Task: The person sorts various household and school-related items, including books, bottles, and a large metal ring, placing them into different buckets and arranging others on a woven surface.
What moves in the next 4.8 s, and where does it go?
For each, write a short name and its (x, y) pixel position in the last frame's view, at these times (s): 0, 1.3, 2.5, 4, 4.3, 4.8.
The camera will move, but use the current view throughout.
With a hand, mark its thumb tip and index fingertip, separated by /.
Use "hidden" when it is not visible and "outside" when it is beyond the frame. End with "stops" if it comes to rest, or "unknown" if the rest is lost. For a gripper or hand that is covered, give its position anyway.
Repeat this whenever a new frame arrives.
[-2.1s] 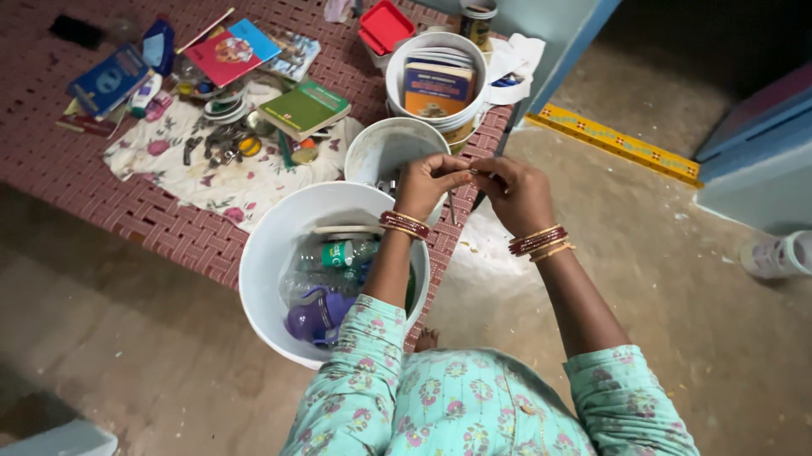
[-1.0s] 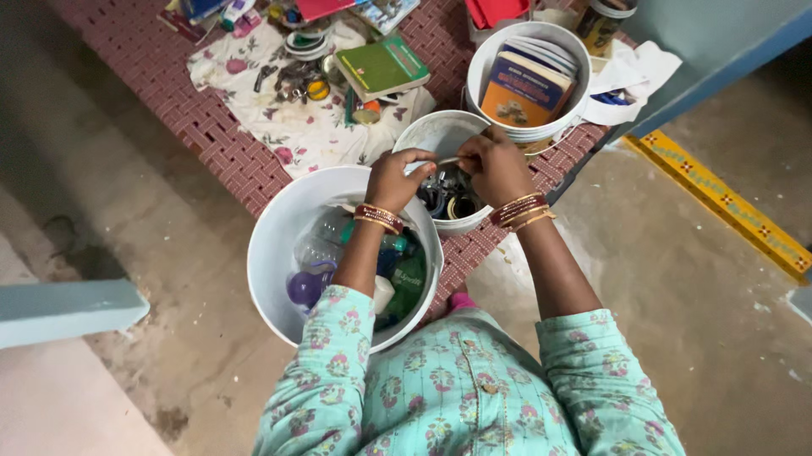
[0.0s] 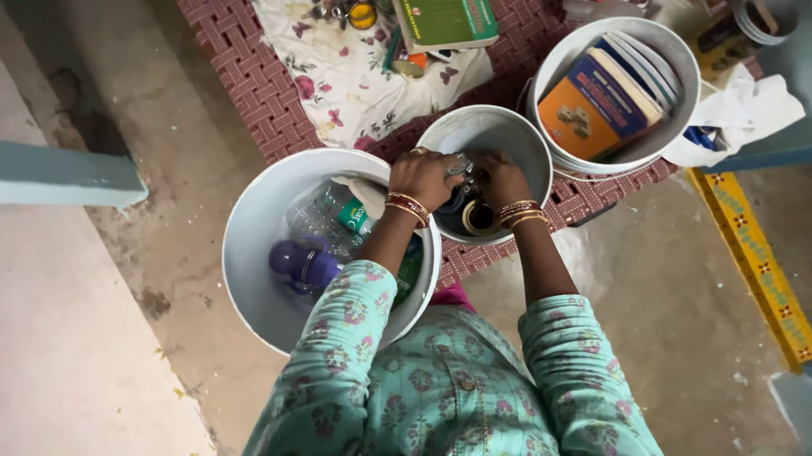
left hand: (459, 180)/(458, 166) (461, 182)/(464, 168) (460, 180)/(461, 175) (356, 288)/(344, 256) (341, 324)/(331, 294) (228, 296)/(215, 261)
right hand: (478, 174)/(473, 159) (472, 182)/(469, 170) (517, 159)/(513, 147) (447, 343)/(449, 319) (439, 380)/(441, 353) (295, 333)/(301, 306)

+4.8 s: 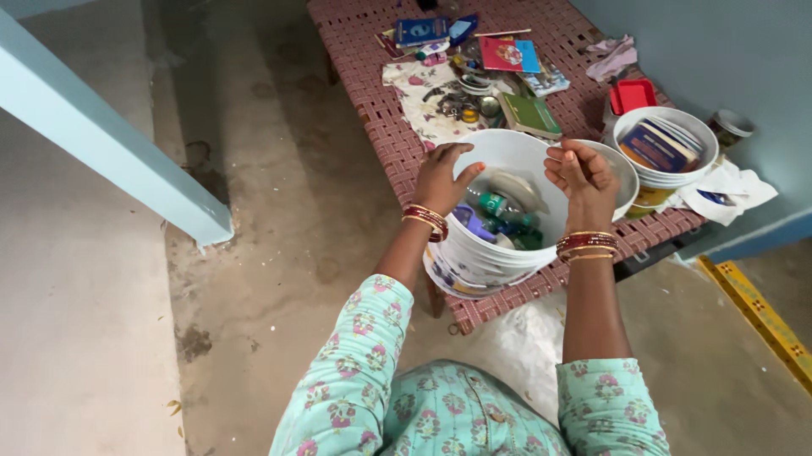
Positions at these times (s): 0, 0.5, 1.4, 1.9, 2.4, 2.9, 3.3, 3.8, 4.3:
left hand: (482, 167)/(471, 146) (366, 106)/(354, 89) (314, 47)/(309, 39) outside outside outside outside outside (458, 17)/(458, 26)
right hand: (570, 153)/(565, 145) (480, 88)/(480, 81) (455, 8)/(453, 5) outside outside outside outside outside (497, 27)/(496, 33)

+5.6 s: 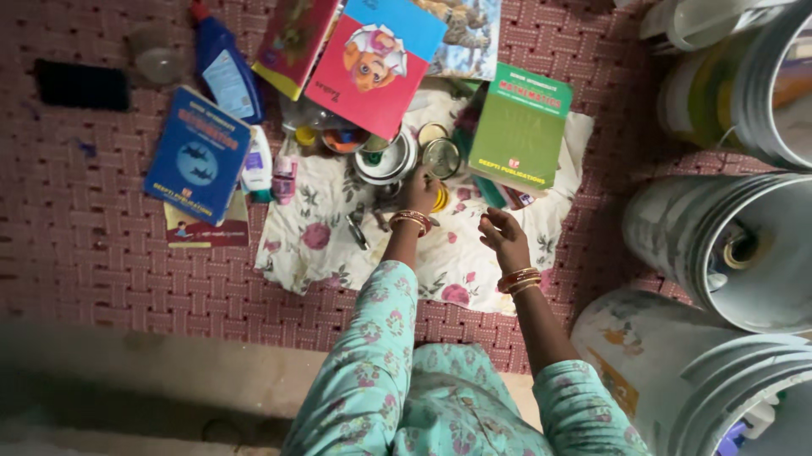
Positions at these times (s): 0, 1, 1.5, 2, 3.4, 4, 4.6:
round metal lid: (440, 157) (442, 168) (436, 226) (499, 282) outside outside outside
left hand: (436, 179)/(430, 165) (446, 176)/(448, 172) (436, 228)/(439, 222) (463, 261)/(471, 252) outside outside outside
right hand: (484, 222)/(488, 211) (500, 242)/(501, 235) (497, 252)/(498, 243) (527, 286)/(531, 268) outside outside outside

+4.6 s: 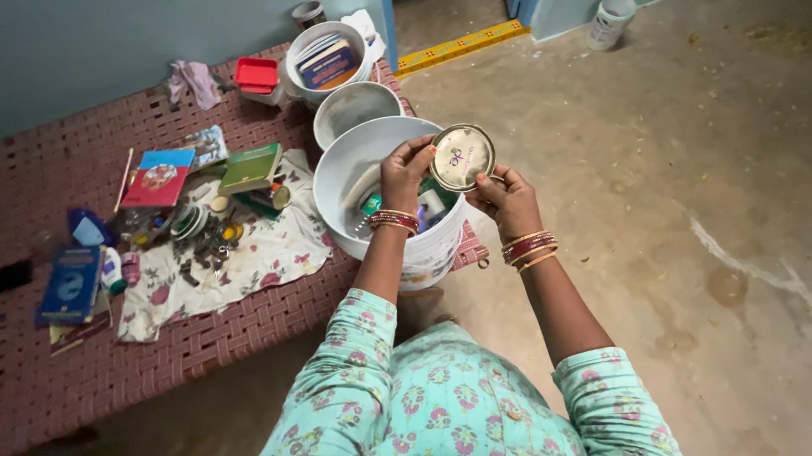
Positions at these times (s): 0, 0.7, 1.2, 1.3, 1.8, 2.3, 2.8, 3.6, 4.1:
round metal lid: (462, 157) (486, 114) (463, 91) (459, 92) (432, 97) (446, 88) (448, 87) (420, 67) (391, 71)
left hand: (431, 149)/(434, 139) (461, 98)/(463, 93) (454, 82)/(445, 73) (451, 82)/(438, 74) (428, 90)/(411, 81) (441, 83)/(422, 80) (442, 82)/(422, 83) (411, 74)/(396, 77) (383, 84)/(371, 88)
right hand: (481, 177)/(480, 170) (505, 128)/(503, 122) (483, 103)/(481, 98) (477, 104)/(476, 99) (452, 103)/(448, 100) (468, 91)/(461, 88) (470, 86)/(458, 83) (440, 52)/(429, 53) (412, 54)/(402, 56)

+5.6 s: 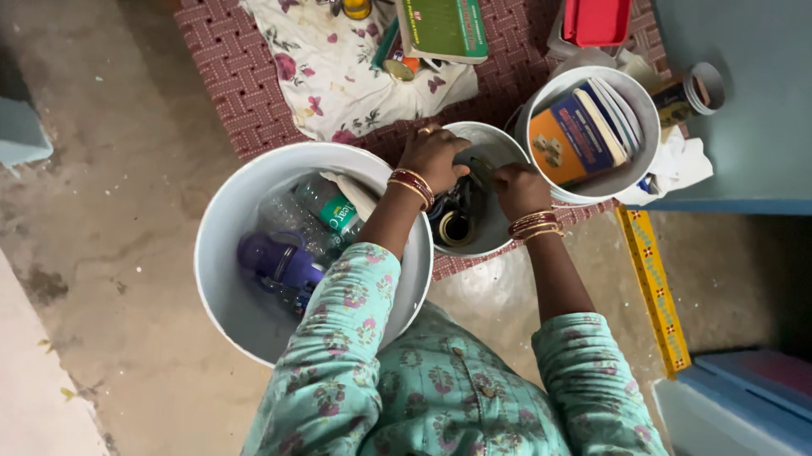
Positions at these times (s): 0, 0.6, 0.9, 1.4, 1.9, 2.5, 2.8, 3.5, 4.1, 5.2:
left hand: (465, 172)/(468, 145) (457, 172)/(465, 154) (456, 172)/(466, 153) (453, 174)/(464, 155) (452, 167)/(461, 151) (446, 152)/(448, 148) (435, 157)/(438, 154) (415, 187)/(417, 174) (314, 227)/(317, 210) (8, 86)/(5, 60)
right hand: (499, 182)/(495, 177) (475, 182)/(473, 173) (472, 186)/(471, 173) (468, 207)/(467, 184) (468, 205)/(465, 176) (491, 200)/(492, 182) (508, 214)/(513, 200) (553, 330)/(564, 313) (528, 408)/(537, 388) (164, 160)/(179, 146)

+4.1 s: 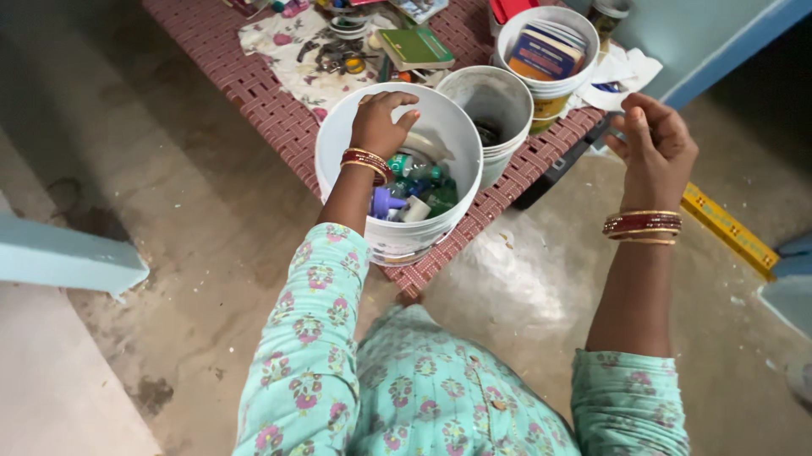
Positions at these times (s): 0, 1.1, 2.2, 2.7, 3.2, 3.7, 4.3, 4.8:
left hand: (416, 116)/(415, 102) (211, 60)/(209, 44) outside outside outside outside outside outside
right hand: (635, 110)/(632, 100) (347, 20)/(349, 19) outside outside outside outside outside outside

